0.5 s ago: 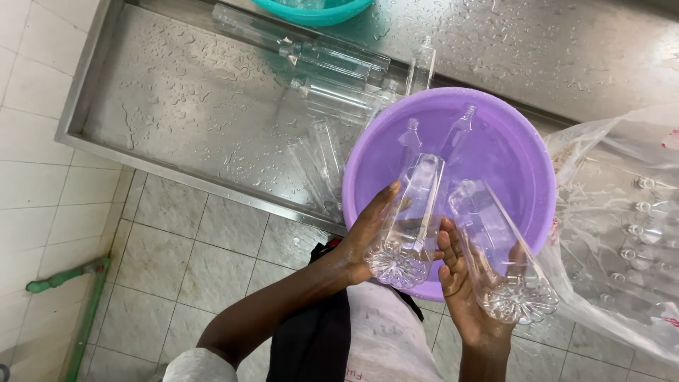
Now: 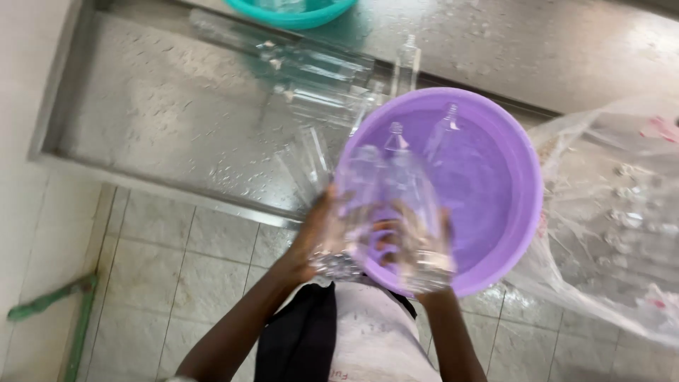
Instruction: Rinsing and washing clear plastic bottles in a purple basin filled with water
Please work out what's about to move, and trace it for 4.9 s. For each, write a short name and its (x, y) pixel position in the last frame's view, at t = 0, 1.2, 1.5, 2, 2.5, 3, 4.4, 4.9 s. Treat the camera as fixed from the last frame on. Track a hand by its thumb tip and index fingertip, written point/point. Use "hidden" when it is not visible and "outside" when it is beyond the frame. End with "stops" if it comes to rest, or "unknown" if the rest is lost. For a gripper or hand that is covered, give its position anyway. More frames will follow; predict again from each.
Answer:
clear plastic bottle: (350, 218) (193, 126) stops
clear plastic bottle: (418, 221) (339, 87) stops
clear plastic bottle: (395, 157) (406, 157) (413, 189) (425, 222) (416, 226) (426, 230) (419, 217) (420, 255)
clear plastic bottle: (439, 143) (440, 152) (448, 195) (478, 245) (469, 251) (482, 257) (471, 245) (473, 280)
left hand: (315, 194)/(343, 190) (419, 178)/(398, 165) (411, 168)/(412, 180) (429, 200)/(409, 198) (421, 215)/(407, 212) (429, 221)/(424, 224) (439, 201)/(449, 208) (436, 225)/(441, 229)
right hand: (440, 215)/(394, 204) (431, 161)/(442, 156) (482, 190)/(453, 190) (505, 233)/(466, 225) (493, 247)/(471, 234) (502, 257)/(485, 237) (491, 229)/(497, 203) (483, 288)/(493, 255)

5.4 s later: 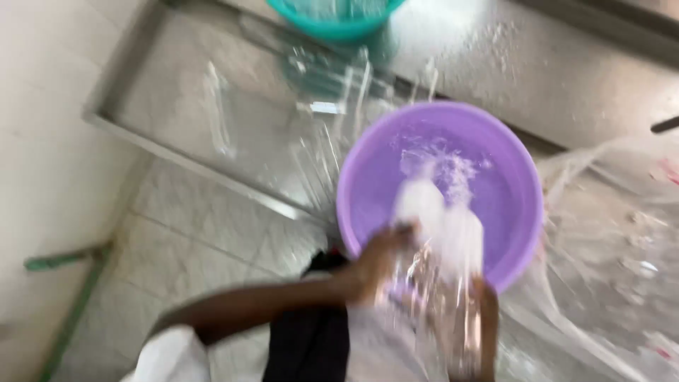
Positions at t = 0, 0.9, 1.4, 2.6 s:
clear plastic bottle: (411, 246) (396, 227) (392, 217) (287, 150)
clear plastic bottle: (459, 278) (448, 267) (453, 261) (317, 153)
left hand: (402, 203)/(413, 220) (391, 198)/(404, 215) (387, 183)/(411, 207) (272, 154)/(280, 155)
right hand: (444, 308)/(473, 269) (480, 265)/(425, 235) (485, 257)/(422, 228) (304, 162)/(331, 159)

